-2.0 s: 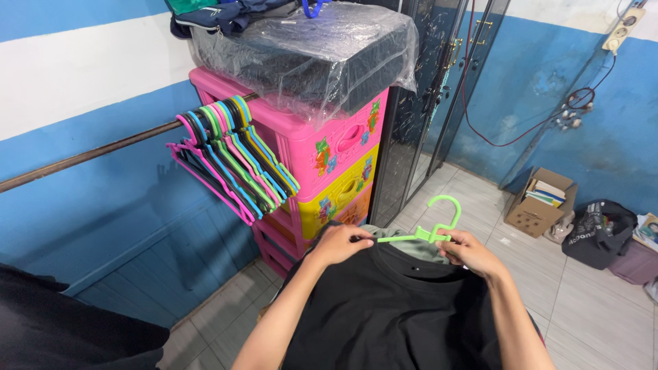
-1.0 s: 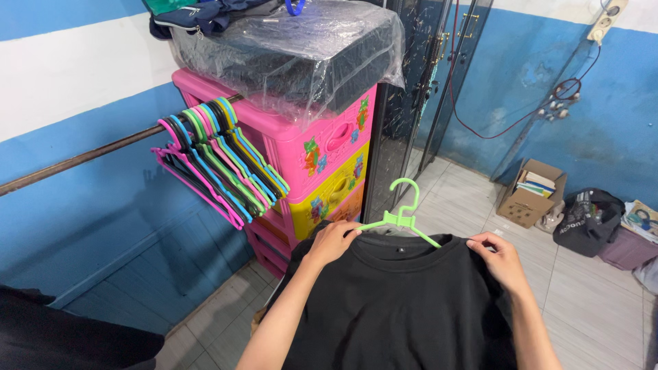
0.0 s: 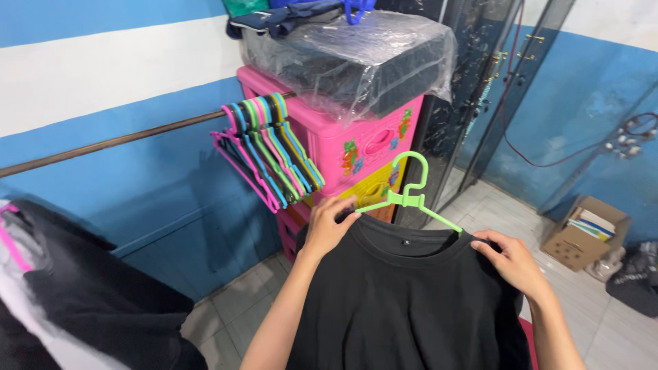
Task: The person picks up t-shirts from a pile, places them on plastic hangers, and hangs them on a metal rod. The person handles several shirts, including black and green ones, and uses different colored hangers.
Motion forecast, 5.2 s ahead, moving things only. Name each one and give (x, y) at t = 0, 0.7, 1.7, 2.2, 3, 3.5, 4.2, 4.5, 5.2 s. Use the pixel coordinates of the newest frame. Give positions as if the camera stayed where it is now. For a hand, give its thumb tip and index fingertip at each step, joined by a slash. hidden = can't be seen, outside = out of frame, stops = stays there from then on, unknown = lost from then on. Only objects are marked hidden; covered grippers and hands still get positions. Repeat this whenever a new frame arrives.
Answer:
black t-shirt: (406, 306) (360, 283) (160, 267) (241, 242) (275, 230) (262, 232) (226, 244) (207, 244) (225, 243)
light green plastic hanger: (406, 199) (339, 177) (120, 122) (232, 143) (282, 139) (267, 143) (206, 148) (174, 144) (169, 168)
left hand: (357, 216)/(351, 196) (272, 255)/(269, 247) (20, 262)/(19, 254) (151, 235)/(151, 229) (155, 223)/(161, 222) (141, 205)/(136, 200) (175, 163)/(177, 144) (150, 158)/(150, 139) (148, 184)/(148, 167)
right hand: (475, 245)/(472, 238) (411, 216)/(409, 209) (226, 154)/(223, 145) (301, 165)/(299, 160) (341, 162)/(340, 157) (331, 165)/(332, 160) (286, 165)/(288, 157) (300, 199)/(320, 186) (326, 208)/(323, 210)

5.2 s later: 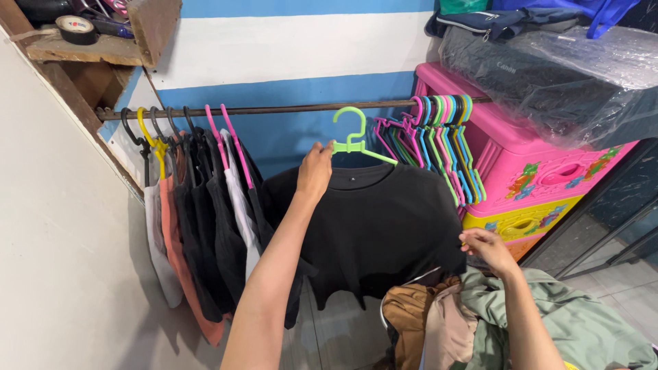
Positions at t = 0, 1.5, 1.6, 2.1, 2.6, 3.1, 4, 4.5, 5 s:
black t-shirt: (365, 228) (347, 261) (342, 258) (288, 249) (272, 241) (268, 242) (269, 250) (287, 248) (287, 248)
light green plastic hanger: (349, 147) (336, 146) (331, 144) (277, 130) (254, 133) (249, 139) (238, 131) (249, 151) (249, 151)
left hand: (328, 155)/(333, 141) (338, 152)/(346, 153) (333, 154)/(339, 152) (284, 144)/(285, 139) (261, 143)/(262, 139) (254, 153)/(258, 152) (253, 165)/(248, 143) (294, 187)/(287, 161) (405, 240)/(400, 212)
right hand: (468, 232)/(463, 232) (370, 225)/(372, 207) (360, 223)/(363, 205) (295, 205)/(299, 188) (267, 198)/(271, 183) (264, 200)/(268, 186) (265, 208)/(275, 183) (308, 221)/(321, 189) (404, 262)/(420, 230)

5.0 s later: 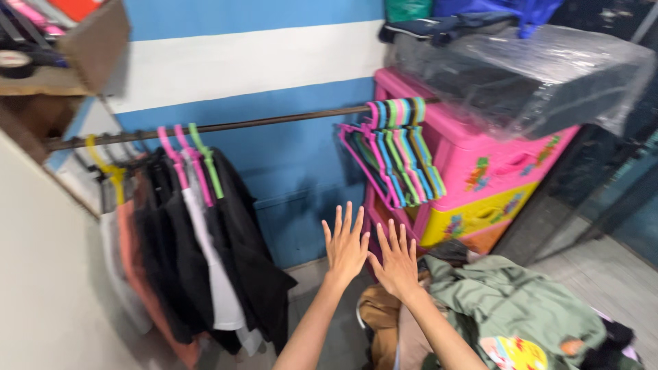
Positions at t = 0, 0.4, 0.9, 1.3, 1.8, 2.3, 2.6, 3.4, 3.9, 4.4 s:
sage green printed t-shirt: (509, 313) (509, 313) (509, 313) (509, 313) (509, 313) (509, 313) (541, 325) (521, 309) (550, 303) (495, 328)
left hand: (367, 234)/(360, 208) (429, 272)/(424, 243) (493, 310)/(490, 280) (512, 332)/(512, 303) (539, 323)/(548, 298) (538, 320)/(550, 298) (542, 310)/(541, 303) (491, 232)/(494, 234) (519, 204)/(517, 201) (423, 283)/(411, 271)
right hand: (368, 255)/(380, 224) (431, 287)/(449, 258) (495, 321)/(520, 296) (520, 347)/(550, 324) (538, 350)/(575, 334) outside/(589, 362) outside outside outside outside

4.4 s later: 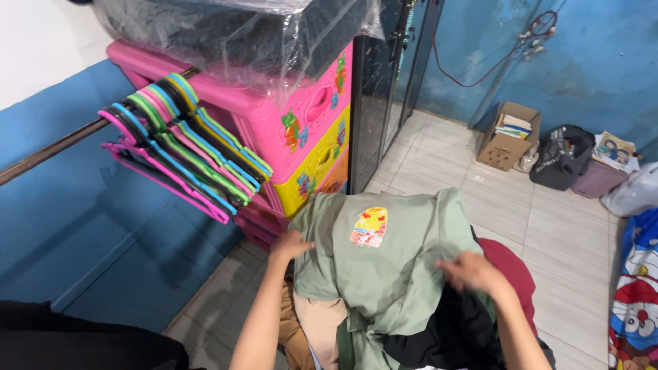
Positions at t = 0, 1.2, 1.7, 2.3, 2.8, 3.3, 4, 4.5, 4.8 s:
sage green printed t-shirt: (380, 257) (388, 294) (396, 280) (402, 273) (399, 276) (430, 320) (421, 287) (353, 252) (353, 252)
left hand: (313, 245)/(298, 241) (285, 277)/(281, 276) (345, 217)/(354, 208) (349, 218)/(345, 218) (330, 201)/(328, 208) (349, 232)/(346, 231) (375, 204)/(372, 204) (366, 185)/(364, 173) (295, 172)/(289, 158)
right hand: (436, 263)/(453, 282) (517, 326)/(516, 333) (475, 219)/(471, 215) (460, 210)/(463, 213) (490, 221)/(492, 222) (555, 303)/(552, 299) (497, 238)/(501, 238) (465, 204)/(474, 193) (373, 192)/(376, 178)

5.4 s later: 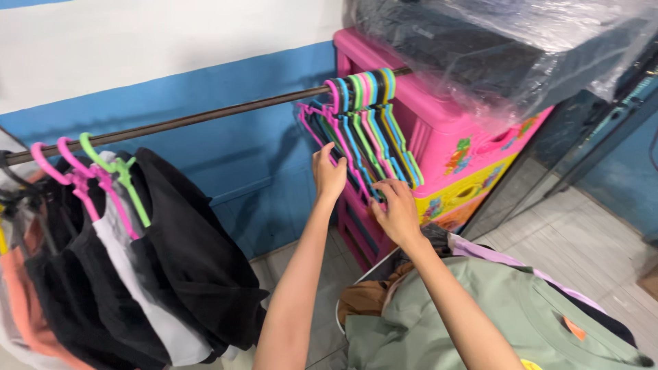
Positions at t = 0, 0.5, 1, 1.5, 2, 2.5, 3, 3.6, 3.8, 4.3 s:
sage green printed t-shirt: (493, 324) (493, 324) (493, 324) (493, 324) (493, 324) (493, 324) (493, 324) outside outside outside
pink plastic hanger: (334, 134) (334, 130) (330, 126) (332, 141) (428, 222) (511, 269) (518, 248) (523, 249) (529, 252) (604, 303)
left hand: (343, 159)/(332, 144) (342, 146)/(336, 139) (338, 141)/(337, 129) (347, 153)/(347, 144) (415, 225)/(418, 210) (459, 252)/(462, 245) (468, 231)/(472, 223) (476, 226)/(481, 220) (483, 227)/(489, 221) (541, 277)/(548, 271)
right hand: (373, 202)/(375, 185) (361, 198)/(361, 176) (360, 196)/(358, 175) (396, 199)/(392, 188) (511, 266)/(516, 263) (604, 340)/(603, 335) (627, 369)/(631, 365) (591, 367)/(598, 359) outside/(613, 361) (614, 353)/(625, 330)

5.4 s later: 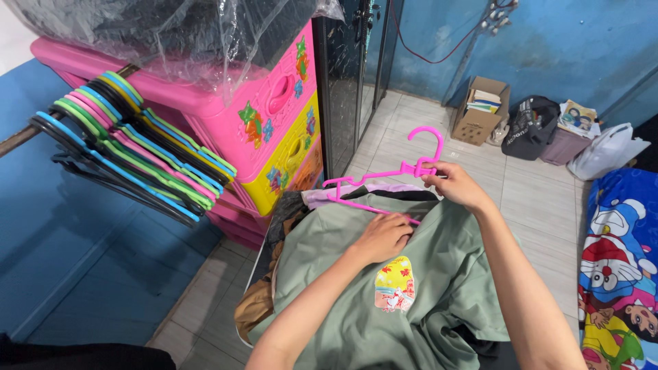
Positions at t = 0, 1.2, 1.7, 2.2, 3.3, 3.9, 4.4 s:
sage green printed t-shirt: (391, 286) (360, 306) (353, 322) (346, 299) (338, 320) (351, 325) (353, 293)
pink plastic hanger: (414, 175) (360, 192) (367, 173) (370, 175) (330, 180) (303, 169) (289, 138)
left hand: (407, 239)/(410, 232) (268, 222)/(269, 209) (248, 213)/(256, 202) (225, 213)/(225, 218) (288, 211)/(284, 211) (256, 207)/(254, 198) (238, 254)/(219, 243)
right hand: (425, 178)/(420, 176) (375, 197)/(365, 192) (385, 177)/(381, 182) (386, 178)/(385, 186) (344, 181)/(344, 187) (391, 186)/(384, 183) (391, 164)/(383, 157)

